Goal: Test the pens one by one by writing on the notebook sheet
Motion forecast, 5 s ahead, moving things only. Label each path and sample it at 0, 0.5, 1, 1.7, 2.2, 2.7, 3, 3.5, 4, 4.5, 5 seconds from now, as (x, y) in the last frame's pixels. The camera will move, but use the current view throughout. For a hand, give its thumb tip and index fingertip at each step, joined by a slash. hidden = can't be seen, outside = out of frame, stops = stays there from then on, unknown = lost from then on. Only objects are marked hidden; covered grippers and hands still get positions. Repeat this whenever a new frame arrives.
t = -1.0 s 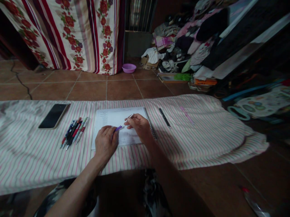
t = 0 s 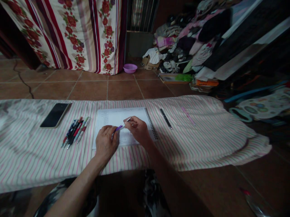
thin white ink refill: (126, 122) (126, 122) (129, 121) (133, 119) (131, 120) (130, 121) stops
right hand: (126, 122)/(125, 123) (125, 124)/(124, 124) (128, 121)/(127, 121) (135, 116)/(134, 118) (133, 118)/(132, 119) (130, 120)/(130, 121) (127, 122)/(126, 123) stops

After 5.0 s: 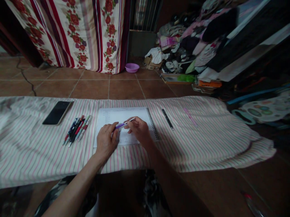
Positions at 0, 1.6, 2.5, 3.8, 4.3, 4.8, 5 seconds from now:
purple pen barrel: (119, 126) (121, 132) (120, 132) (118, 132) (121, 132) (117, 131) (118, 129)
thin white ink refill: (130, 121) (120, 125) (119, 124) hidden (120, 124) (126, 120) (128, 119)
left hand: (117, 130)/(118, 124) (117, 135)/(121, 129) (116, 135)/(118, 131) (115, 134)/(117, 129) (117, 135)/(121, 133) (112, 132)/(115, 129) (113, 130)/(115, 129)
right hand: (127, 122)/(127, 123) (122, 123)/(122, 126) (124, 123)/(124, 124) unknown

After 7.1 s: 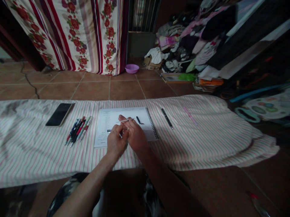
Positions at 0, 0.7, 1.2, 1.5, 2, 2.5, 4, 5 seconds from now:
thin white ink refill: (125, 121) (136, 120) (136, 120) (135, 119) (134, 120) (133, 121) (133, 120) (135, 122)
left hand: (126, 131)/(127, 132) (125, 129)/(123, 125) (125, 129)/(125, 127) (125, 129)/(125, 127) (125, 129)/(126, 127) (125, 130)/(125, 127) (126, 128)/(125, 126) (127, 129)/(125, 129)
right hand: (129, 119)/(123, 119) (141, 115)/(140, 116) (139, 117)/(138, 116) (138, 117)/(137, 117) (137, 118)/(135, 118) (134, 119)/(134, 118) (129, 125)/(127, 123) (128, 128)/(126, 127)

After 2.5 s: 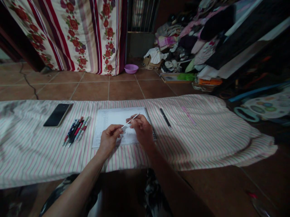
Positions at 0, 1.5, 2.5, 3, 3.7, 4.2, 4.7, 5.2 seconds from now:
purple pen barrel: hidden hidden hidden hidden (118, 131) (106, 122) (110, 131) (111, 125)
thin white ink refill: (130, 121) (131, 120) (133, 122) (133, 121) (136, 119) (142, 116) (140, 117) (137, 117)
left hand: (123, 130)/(123, 127) (124, 129)/(123, 126) (125, 130)/(123, 129) (125, 130)/(123, 129) (116, 132)/(119, 129) (107, 124)/(107, 121) (108, 133)/(109, 129) (111, 128)/(111, 126)
right hand: (132, 119)/(131, 118) (127, 125)/(125, 123) (125, 128)/(124, 127) (125, 128)/(124, 127) (129, 124)/(129, 124) (133, 120)/(133, 120) (129, 122)/(129, 122) (126, 122)/(127, 122)

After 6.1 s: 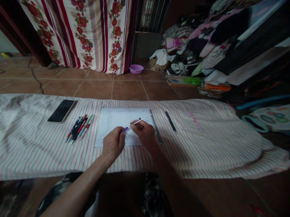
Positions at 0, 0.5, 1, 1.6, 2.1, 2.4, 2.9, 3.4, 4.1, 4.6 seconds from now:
thin white ink refill: (139, 121) (138, 122) (137, 124) (131, 124) (132, 124) (133, 123) (127, 120) (125, 117) stops
right hand: (132, 125)/(130, 125) (130, 127)/(128, 127) (129, 127)/(126, 129) (124, 129)/(123, 124) (132, 122)/(129, 122) (132, 123)/(129, 125) (140, 120)/(137, 119) (150, 126)/(148, 123) (141, 125)/(143, 122) (140, 120)/(140, 119)

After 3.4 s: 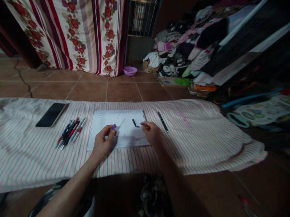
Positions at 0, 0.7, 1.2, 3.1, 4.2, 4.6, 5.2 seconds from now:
purple pen barrel: (113, 128) (117, 127) (115, 127) (117, 130) (122, 135) stops
thin white ink refill: (118, 119) (120, 119) (119, 119) (122, 122) (131, 126) stops
black pen top with clip: (135, 123) (135, 121) (131, 116) hidden (142, 113) (140, 114) (138, 115)
left hand: (115, 130)/(115, 128) (118, 130)/(120, 128) (117, 130)/(118, 129) (119, 132)/(120, 131) (123, 138)/(124, 135) stops
right hand: (143, 126)/(141, 124) (134, 125)/(136, 123) (132, 121)/(133, 120) unknown

